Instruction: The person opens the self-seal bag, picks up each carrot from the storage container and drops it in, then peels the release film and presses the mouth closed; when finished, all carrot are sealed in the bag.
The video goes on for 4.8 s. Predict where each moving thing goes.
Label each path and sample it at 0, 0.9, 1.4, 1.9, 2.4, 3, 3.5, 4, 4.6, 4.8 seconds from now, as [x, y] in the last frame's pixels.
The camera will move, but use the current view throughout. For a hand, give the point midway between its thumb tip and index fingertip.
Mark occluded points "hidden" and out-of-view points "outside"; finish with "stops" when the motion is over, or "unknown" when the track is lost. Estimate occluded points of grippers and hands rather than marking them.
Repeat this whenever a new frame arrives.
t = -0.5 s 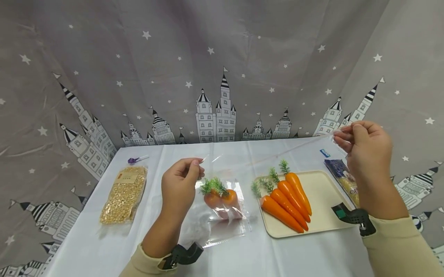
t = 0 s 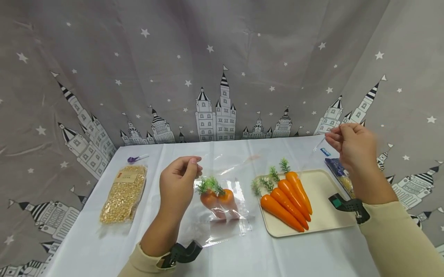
clear self-seal bag with two carrots: [222, 196] [219, 196] [220, 197] [221, 196] [223, 195] [225, 193] [227, 193] stops
thin clear release film strip: [316, 148] [285, 156] [285, 158] hidden hidden hidden hidden hidden hidden hidden
right hand: [330, 123] [293, 145] [294, 156] [266, 146] [250, 165] [253, 161] [257, 159] [258, 157] [262, 160] [264, 162]

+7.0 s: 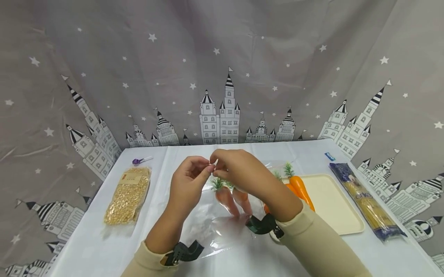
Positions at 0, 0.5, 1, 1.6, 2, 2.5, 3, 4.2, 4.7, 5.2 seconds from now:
clear self-seal bag with two carrots: [232, 196] [235, 196] [232, 193] [237, 194] [235, 193] [234, 195] [230, 191] [187, 155] [186, 164] [181, 165]
left hand: [203, 165] [206, 167] [201, 164] [204, 164] [209, 179] [219, 196] [215, 189] [166, 151] [169, 159] [162, 162]
right hand: [204, 170] [221, 175] [248, 172] [261, 171] [259, 177] [246, 184] [232, 194] [191, 156] [187, 163] [181, 166]

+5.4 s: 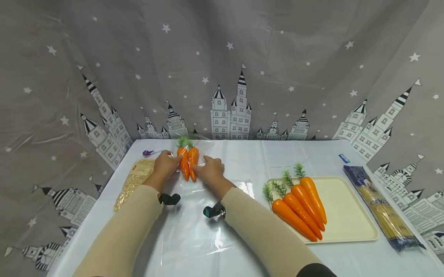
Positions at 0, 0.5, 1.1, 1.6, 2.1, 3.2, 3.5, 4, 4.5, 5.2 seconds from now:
flat clear self-seal bag: [205, 223] [205, 223] [205, 223] [205, 223] [215, 222] [215, 226] [216, 226] [214, 223] stops
left hand: [168, 156] [173, 146] [217, 196] [217, 211] [214, 217] [222, 221] [223, 219] [222, 219] [220, 217] [217, 214]
right hand: [190, 161] [201, 158] [233, 169] [240, 199] [235, 215] [232, 225] [233, 225] [234, 223] stops

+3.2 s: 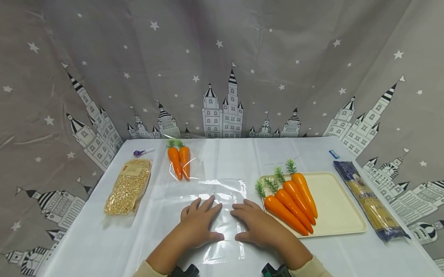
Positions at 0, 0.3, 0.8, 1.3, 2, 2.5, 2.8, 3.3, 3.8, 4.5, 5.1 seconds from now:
left hand: [215, 219] [216, 218] [215, 217] [212, 216] [210, 212] [210, 211] unknown
right hand: [224, 224] [226, 223] [226, 221] [227, 219] [227, 218] [228, 218] [229, 216] [258, 188] [288, 170] [291, 177] [291, 178]

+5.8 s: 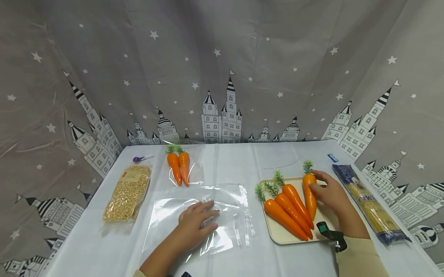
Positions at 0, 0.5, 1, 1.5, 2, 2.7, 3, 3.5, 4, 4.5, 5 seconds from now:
orange carrot with green top: [309, 194] [309, 186] [292, 183] [266, 188] [249, 195] [236, 208] [231, 214] [226, 221] [222, 228] [219, 233] [218, 236]
right hand: [300, 177] [306, 169] [294, 170] [270, 176] [251, 182] [236, 197] [233, 200] [229, 206] [223, 217] [223, 223] [223, 225]

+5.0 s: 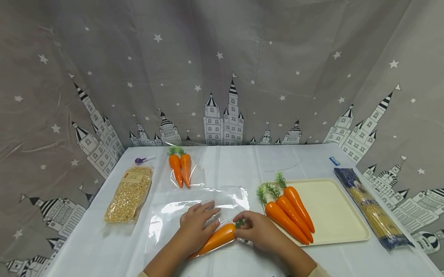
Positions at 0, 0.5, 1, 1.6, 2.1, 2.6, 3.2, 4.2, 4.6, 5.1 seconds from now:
orange carrot with green top: [299, 206] [299, 206] [299, 206] [299, 206] [297, 205] [297, 204] [297, 204] [301, 201] [299, 200] [287, 198]
right hand: [224, 227] [227, 225] [247, 208] [280, 184] [282, 189] [282, 192] [282, 191] [289, 183] [290, 181] [284, 180]

